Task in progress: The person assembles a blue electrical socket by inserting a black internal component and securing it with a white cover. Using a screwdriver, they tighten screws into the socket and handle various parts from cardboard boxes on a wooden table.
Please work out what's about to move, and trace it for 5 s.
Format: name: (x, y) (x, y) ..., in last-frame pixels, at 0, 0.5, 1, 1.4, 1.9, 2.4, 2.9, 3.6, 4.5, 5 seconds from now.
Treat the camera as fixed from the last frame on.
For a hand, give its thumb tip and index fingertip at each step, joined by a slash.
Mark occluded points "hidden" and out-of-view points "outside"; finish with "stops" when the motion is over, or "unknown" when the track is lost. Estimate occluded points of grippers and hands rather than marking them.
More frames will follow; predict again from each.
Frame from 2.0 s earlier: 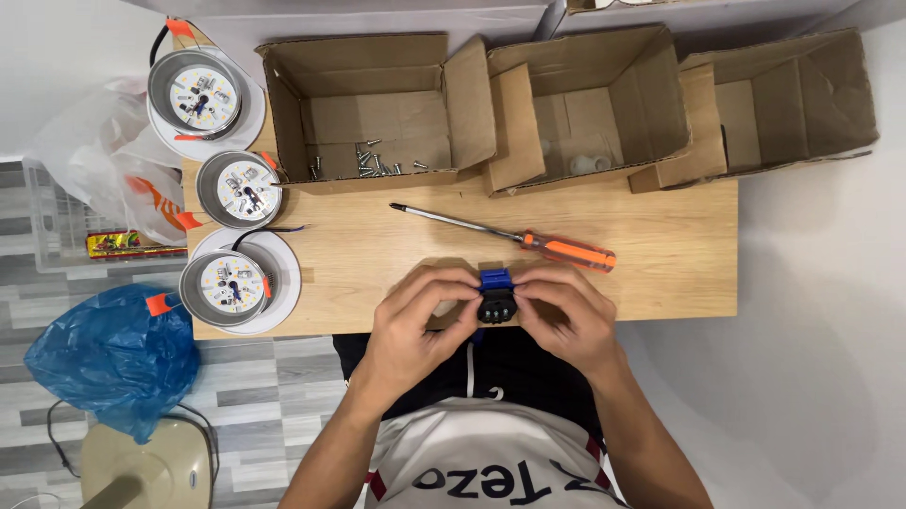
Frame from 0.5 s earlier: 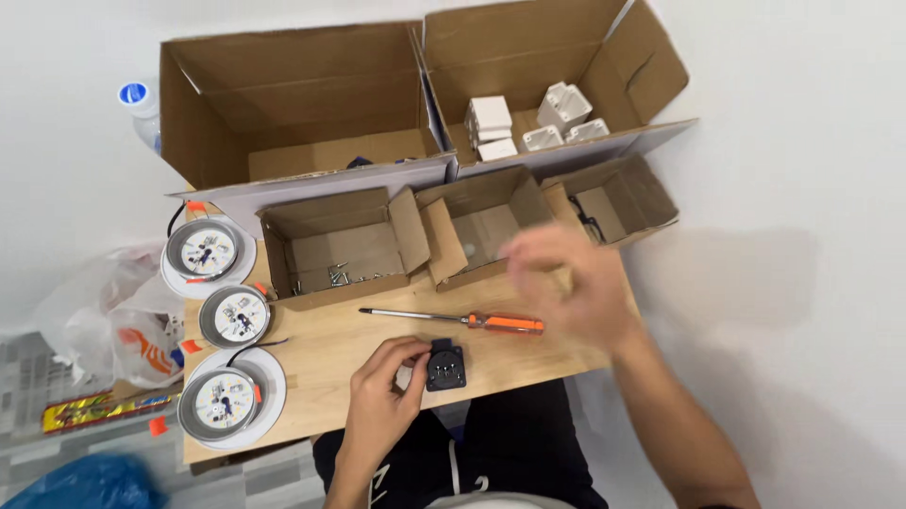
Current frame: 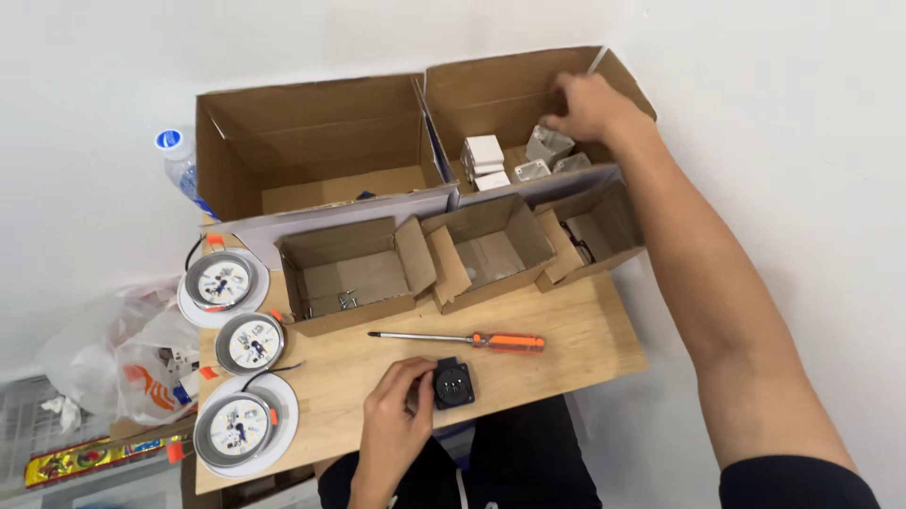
blue and black socket: (452, 383) (453, 381) (453, 381) (451, 382) (418, 382) (381, 397) (409, 380) (457, 400) (468, 407) (468, 388)
white socket housing: (549, 144) (541, 137) (547, 113) (550, 236) (484, 374) (472, 379) (464, 377) (458, 360) stops
left hand: (428, 376)/(436, 367) (429, 374)/(437, 365) (479, 406)/(447, 356) (474, 399)/(448, 351) (452, 394)/(410, 347) (413, 408)/(375, 356) (426, 405)/(389, 347) (478, 423)/(447, 370) (490, 442)/(454, 383) (462, 402)/(444, 374)
right hand: (540, 123)/(556, 96) (533, 148)/(554, 119) (541, 136)/(555, 87) (552, 267)/(570, 209) (480, 404)/(488, 352) (469, 408)/(468, 367) (461, 403)/(459, 366) (470, 425)/(479, 391) (489, 430)/(497, 388) (488, 408)/(502, 372)

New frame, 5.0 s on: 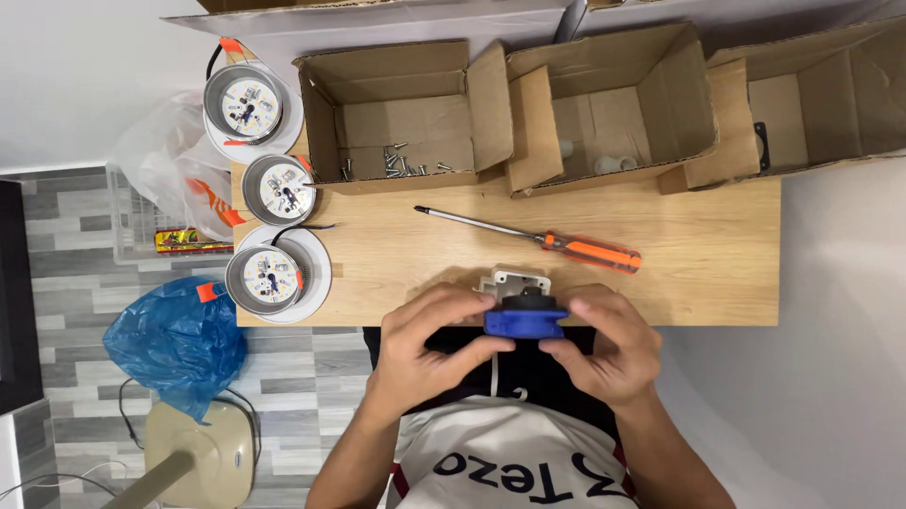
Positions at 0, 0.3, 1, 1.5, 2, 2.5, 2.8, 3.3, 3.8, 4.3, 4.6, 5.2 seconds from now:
blue and black socket: (524, 318) (522, 315) (521, 306) (518, 305) (516, 305) (514, 303) (513, 302) (512, 301) (513, 299) (487, 284) (473, 266) (469, 269)
white socket housing: (517, 283) (517, 283) (514, 280) (512, 278) (512, 279) (509, 299) (507, 299) (506, 297) (509, 295) (486, 282) (472, 268) (467, 272)
left hand: (511, 340)/(495, 302) (509, 334)/(494, 289) (506, 322)/(494, 279) (505, 317)/(495, 276) (502, 320)/(496, 280) (510, 329)/(503, 283) (510, 324)/(504, 284) (509, 323)/(512, 284) (509, 322)/(517, 285) (495, 309)/(501, 268) (480, 294)/(476, 246) (469, 296)/(467, 252)
right hand: (543, 339)/(573, 304) (544, 325)/(555, 293) (539, 311)/(544, 283) (521, 324)/(544, 279) (516, 328)/(541, 277) (509, 329)/(528, 282) (509, 330)/(513, 292) (516, 329)/(513, 296) (511, 328)/(511, 295) (519, 328)/(530, 287) (593, 252)/(596, 216) (597, 156)/(597, 155)

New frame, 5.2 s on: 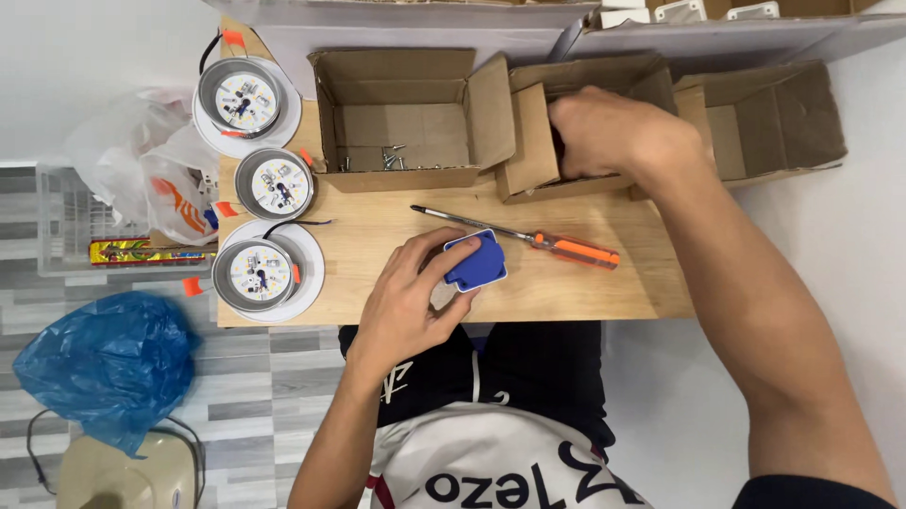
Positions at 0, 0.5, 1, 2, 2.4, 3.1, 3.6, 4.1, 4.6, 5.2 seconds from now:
small white cable gland: hidden hidden (656, 131) (534, 272) (510, 271) (502, 273) stops
left hand: (472, 287)/(475, 243) (479, 287)/(477, 242) (465, 306)/(493, 256) (492, 286)/(471, 248) (493, 284)/(470, 246) (489, 287)/(462, 247) (491, 292)/(464, 254) stops
right hand: (587, 161)/(587, 161) (581, 155)/(566, 151) (641, 140)/(659, 116) (530, 285)/(536, 269) (508, 280)/(510, 271) (497, 278)/(498, 270) (498, 281)/(501, 270) (503, 283)/(505, 274) (508, 290)/(510, 276) (509, 290)/(509, 271)

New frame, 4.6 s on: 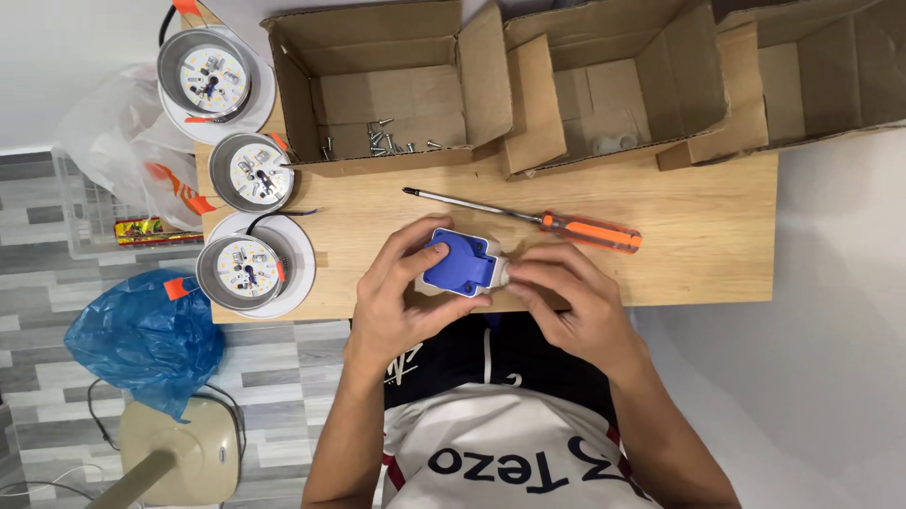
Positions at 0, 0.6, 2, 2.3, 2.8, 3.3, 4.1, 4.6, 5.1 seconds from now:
blue and black socket: (459, 264) (458, 262) (493, 342) (474, 311) (497, 333) (517, 362) (434, 280) (439, 268) (434, 260)
white socket housing: (459, 267) (458, 264) (490, 337) (487, 338) (497, 333) (515, 326) (434, 283) (438, 269) (436, 233)
small white cable gland: (503, 271) (501, 270) hidden (523, 330) hidden hidden hidden hidden hidden
orange-handled screwdriver: (541, 219) (541, 219) (541, 219) (541, 219) (541, 219) (541, 219) (540, 227) (576, 241) (563, 191)
left hand: (488, 291)/(448, 248) (487, 291)/(445, 246) (516, 374)/(471, 322) (490, 357)/(453, 293) (523, 371)/(482, 327) (523, 367)/(523, 380) (471, 300)/(434, 267) (478, 305)/(436, 262) (462, 283)/(431, 255)
right hand: (508, 283)/(509, 268) (508, 283)/(508, 261) (536, 297)/(530, 340) (558, 343)/(543, 318) (537, 305)/(542, 329) (503, 276)/(549, 336) (572, 252)/(581, 221) (629, 273)/(651, 226) unknown

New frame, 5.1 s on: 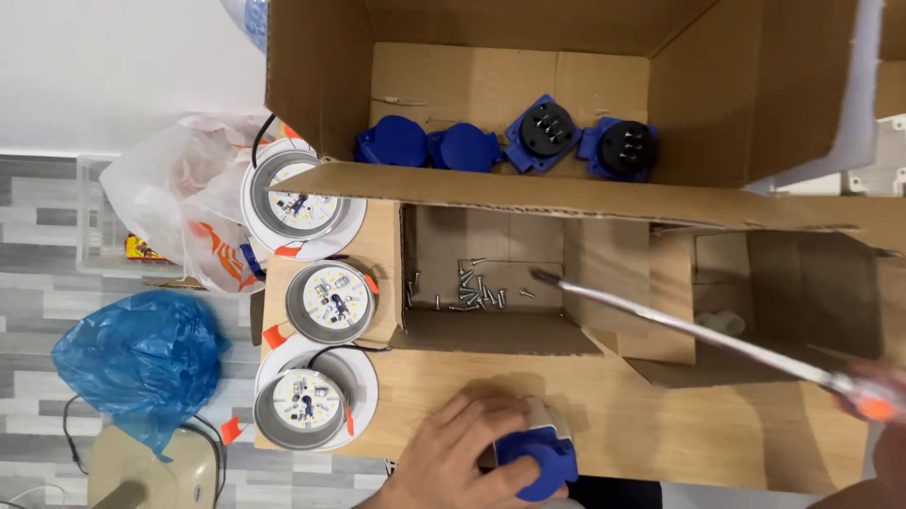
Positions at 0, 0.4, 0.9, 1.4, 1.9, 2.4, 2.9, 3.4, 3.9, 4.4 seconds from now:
blue and black socket: (537, 462) (532, 466) (533, 485) outside stops
white socket housing: (538, 424) (534, 425) (528, 473) outside stops
orange-handled screwdriver: (670, 380) (659, 331) (693, 348) outside outside outside outside outside outside outside
small silver screw: (477, 262) (477, 262) (489, 281) (518, 434) (534, 488) (482, 467) (493, 498) (490, 495) outside (529, 493)
left hand: (558, 481)/(530, 448) (530, 455)/(529, 438) outside/(529, 474) outside outside outside outside outside outside outside

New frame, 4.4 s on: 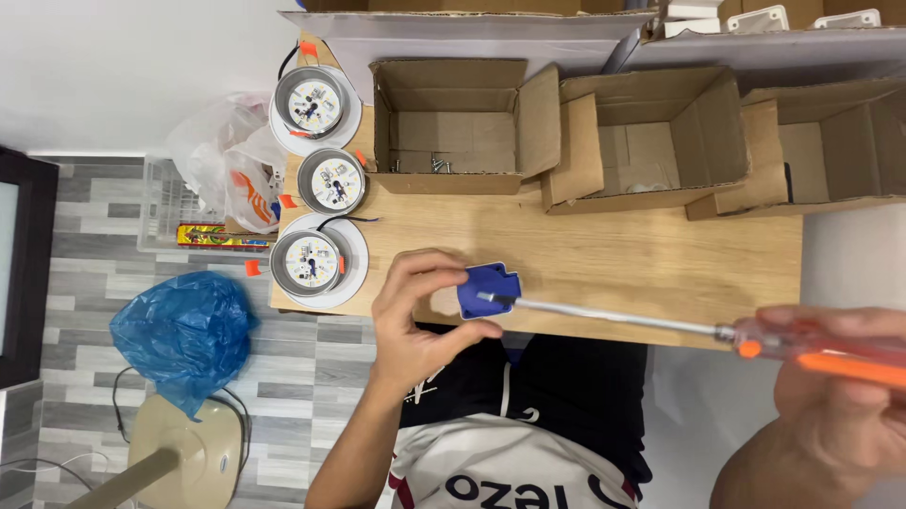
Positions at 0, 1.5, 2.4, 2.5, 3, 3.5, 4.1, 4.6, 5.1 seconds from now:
blue and black socket: (487, 290) (488, 263) stops
white socket housing: (483, 291) (486, 265) (485, 265) (485, 265) (485, 264) (478, 272) stops
orange-handled screwdriver: (728, 335) (537, 256) (535, 261) (528, 259) (534, 258) (539, 260) (530, 261) stops
small silver screw: (486, 297) (506, 269) stops
left hand: (501, 332)/(464, 277) (481, 268)/(494, 246) (480, 268)/(492, 245) (481, 268)/(491, 246) (481, 269)/(491, 247) (518, 298)/(494, 247) stops
right hand: (870, 390)/(842, 326) (648, 262)/(650, 171) (557, 289)/(612, 217) (592, 280)/(616, 194) (560, 272)/(616, 215) (550, 285)/(616, 201) (587, 290)/(607, 187) (567, 301)/(604, 184) (538, 296)/(603, 209)

